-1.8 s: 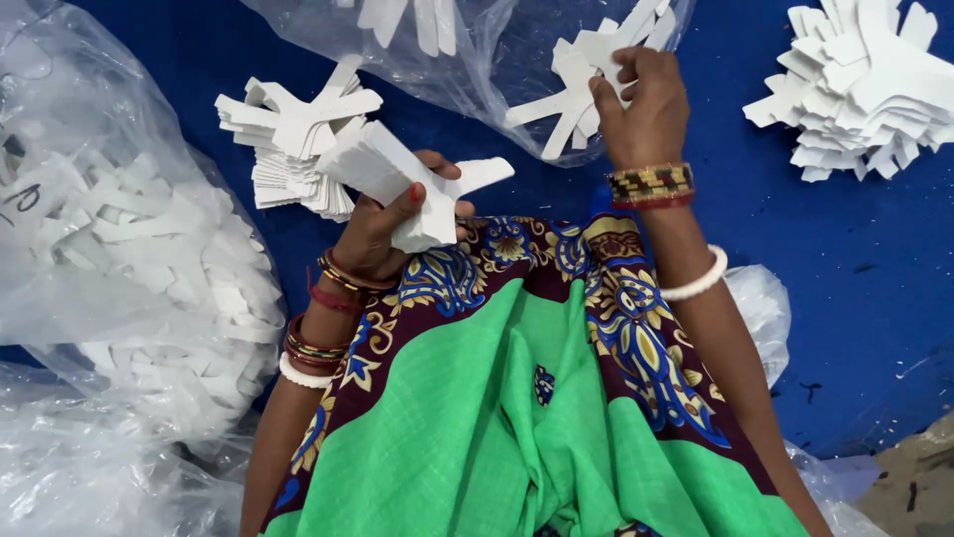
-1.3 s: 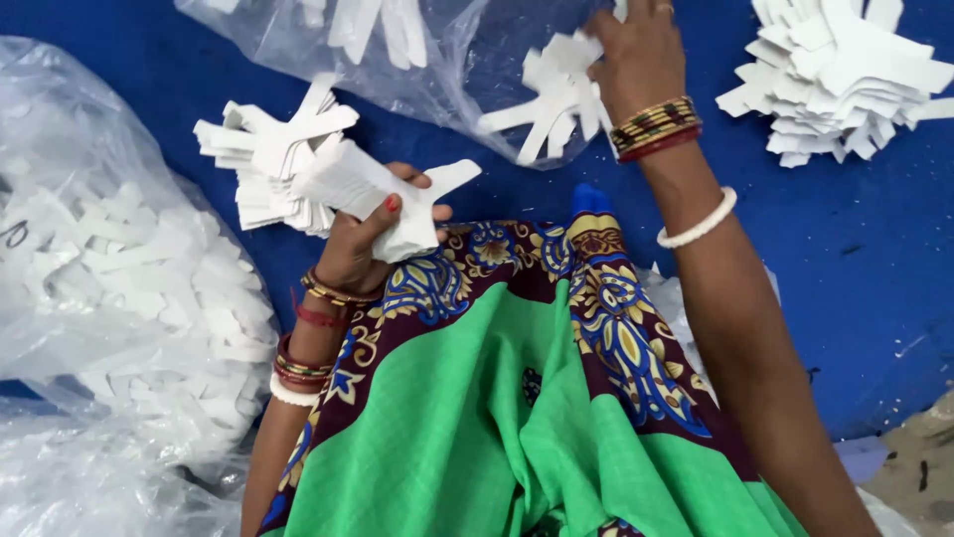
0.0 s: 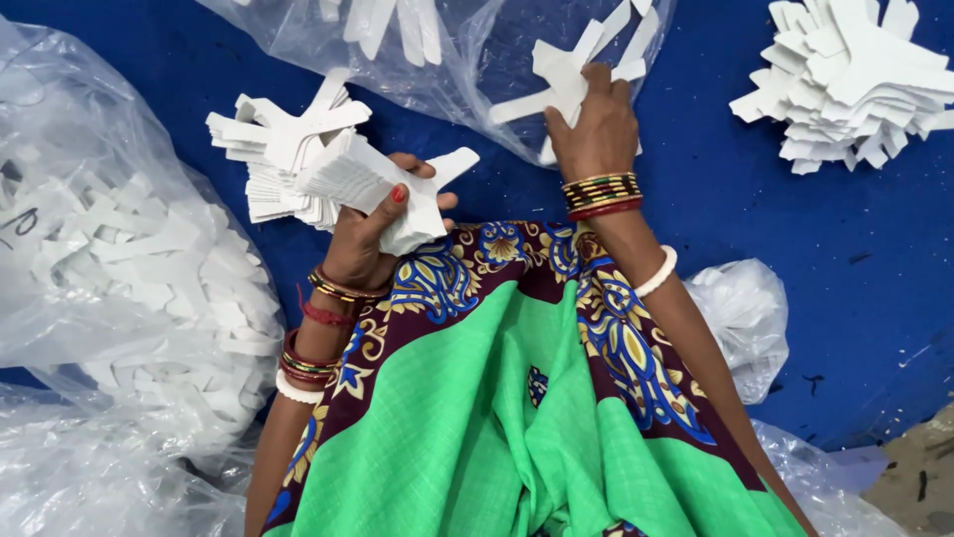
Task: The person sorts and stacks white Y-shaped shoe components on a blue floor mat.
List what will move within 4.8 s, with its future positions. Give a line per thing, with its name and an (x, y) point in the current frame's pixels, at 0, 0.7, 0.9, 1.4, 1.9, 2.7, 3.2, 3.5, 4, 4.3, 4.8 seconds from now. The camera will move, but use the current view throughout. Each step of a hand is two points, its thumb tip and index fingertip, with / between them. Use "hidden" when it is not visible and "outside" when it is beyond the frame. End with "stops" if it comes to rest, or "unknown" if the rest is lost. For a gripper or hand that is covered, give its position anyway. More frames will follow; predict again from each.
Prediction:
stack of white Y-shaped pieces: (388, 189) (391, 186) (385, 189) (363, 181) (370, 183) (373, 188) (372, 188) (367, 184) (371, 184) (377, 184) (403, 215)
white Y-shaped piece: (563, 87) (441, 174) hidden hidden hidden hidden hidden hidden hidden hidden hidden
white Y-shaped piece: (560, 96) (560, 96) (560, 96) (637, 74) (876, 61) (876, 61) hidden hidden hidden hidden hidden
white Y-shaped piece: hidden (557, 62) (557, 62) (557, 62) (557, 62) (567, 64) (572, 55) (550, 62) (571, 66) (567, 66) (431, 221)
left hand: (400, 190)/(412, 161) (410, 189)/(418, 143) (402, 192)/(405, 154) (375, 182)/(376, 146) (388, 185)/(388, 149) (392, 189)/(393, 153) (387, 187)/(386, 148) (384, 182)/(388, 146) (391, 185)/(392, 151) (397, 188)/(401, 152) (404, 240)/(435, 171)
right hand: (546, 108)/(592, 67) (460, 202)/(435, 178) (516, 151)/(494, 127) (636, 92)/(641, 62) (645, 99)/(656, 91) (569, 95)/(589, 103) (626, 68)/(610, 46) (621, 86)/(606, 54) (599, 102)/(593, 67) (608, 90)/(594, 68) (491, 196)/(452, 185)

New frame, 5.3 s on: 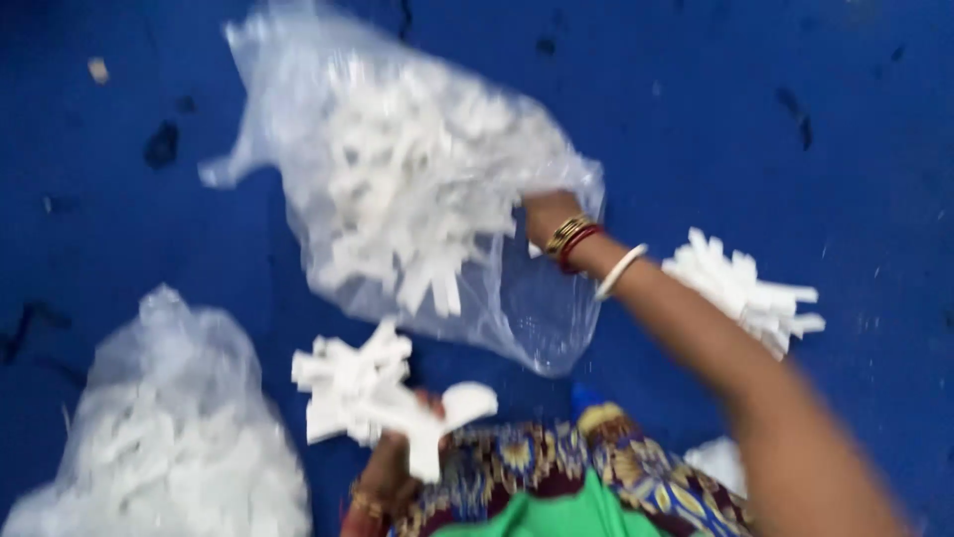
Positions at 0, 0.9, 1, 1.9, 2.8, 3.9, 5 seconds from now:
stack of white Y-shaped pieces: (417, 422) (405, 387) (415, 377) (416, 384) (442, 358) (430, 375) (419, 379)
white Y-shaped piece: hidden (598, 285) (597, 288) (581, 292) (581, 292) (588, 288) (712, 311)
white Y-shaped piece: hidden (525, 286) (523, 297) (521, 305) (512, 352) hidden hidden
left hand: (402, 428)/(427, 401) (413, 390)/(420, 368) (410, 380)/(428, 360) (431, 376)/(440, 363) (464, 354)/(479, 342) (441, 369)/(449, 354) (433, 374)/(438, 358)
right hand: (534, 217)/(526, 205) (543, 310)/(525, 255) (556, 323)/(529, 268) (528, 316)/(531, 299) (527, 359)/(503, 337) (621, 298)/(593, 271) (688, 302)/(703, 294)

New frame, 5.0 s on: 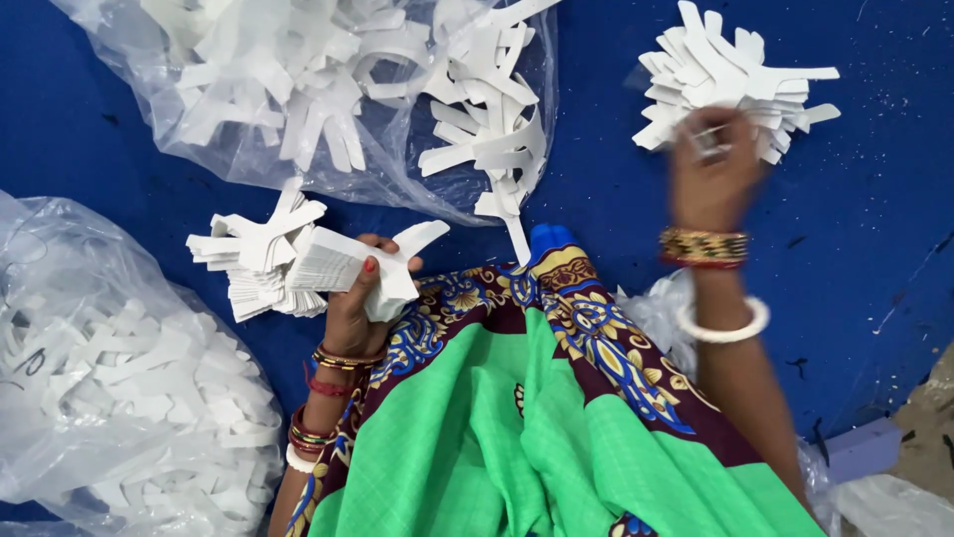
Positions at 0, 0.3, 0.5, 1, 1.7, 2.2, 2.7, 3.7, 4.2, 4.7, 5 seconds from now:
stack of white Y-shaped pieces: (361, 268) (360, 270) (353, 262) (347, 270) (335, 269) (356, 270) (375, 255) (372, 282) (368, 278) (358, 276) (358, 276)
white Y-shaped piece: (713, 137) (736, 82) hidden hidden hidden hidden hidden hidden hidden hidden hidden
white Y-shaped piece: (510, 149) (510, 149) (510, 149) (564, 119) (745, 57) hidden hidden hidden hidden hidden hidden
white Y-shaped piece: hidden hidden hidden hidden hidden (543, 136) (459, 222) hidden hidden hidden hidden
white Y-shaped piece: hidden hidden hidden hidden hidden hidden hidden (465, 148) (495, 165) (750, 76) (737, 67)
left hand: (373, 261)/(380, 240) (373, 264)/(381, 241) (368, 257)/(377, 232) (363, 265)/(369, 242) (348, 264)/(358, 240) (371, 264)/(376, 240) (403, 257)/(408, 226) (395, 293)/(386, 256) (379, 277)/(383, 244) (372, 274)/(380, 246) (372, 272)/(381, 247)
right hand: (682, 128)/(702, 115) (735, 127)/(735, 96) (563, 160)/(556, 148) (557, 142)/(575, 134) (756, 88)/(800, 51) (546, 145)/(546, 122) (472, 231)/(465, 198) (482, 163)/(468, 130) (520, 175)/(513, 161) (717, 117)/(739, 109) (533, 170)/(537, 155)

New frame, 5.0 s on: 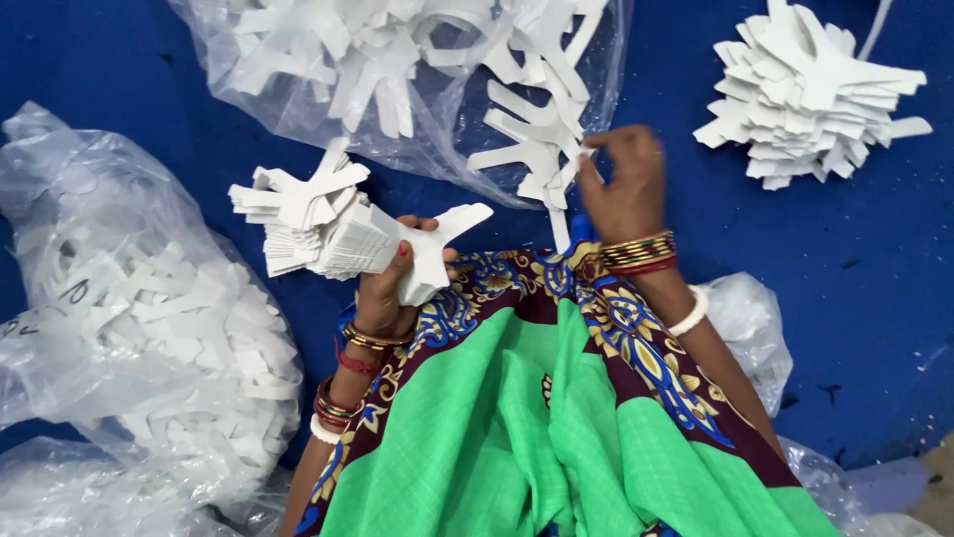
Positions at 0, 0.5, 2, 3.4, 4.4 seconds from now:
stack of white Y-shaped pieces: (392, 248) (387, 248) (377, 236) stops
white Y-shaped piece: hidden hidden (548, 115) (816, 81) (778, 71)
white Y-shaped piece: hidden hidden (541, 133) (541, 133) (531, 159)
left hand: (407, 245)/(417, 221) (400, 245)/(408, 219) (386, 231)/(395, 204) stops
right hand: (584, 160)/(592, 144) (523, 160)/(522, 146) (544, 157)/(548, 138) (883, 86)/(873, 64) (546, 148)/(554, 134)

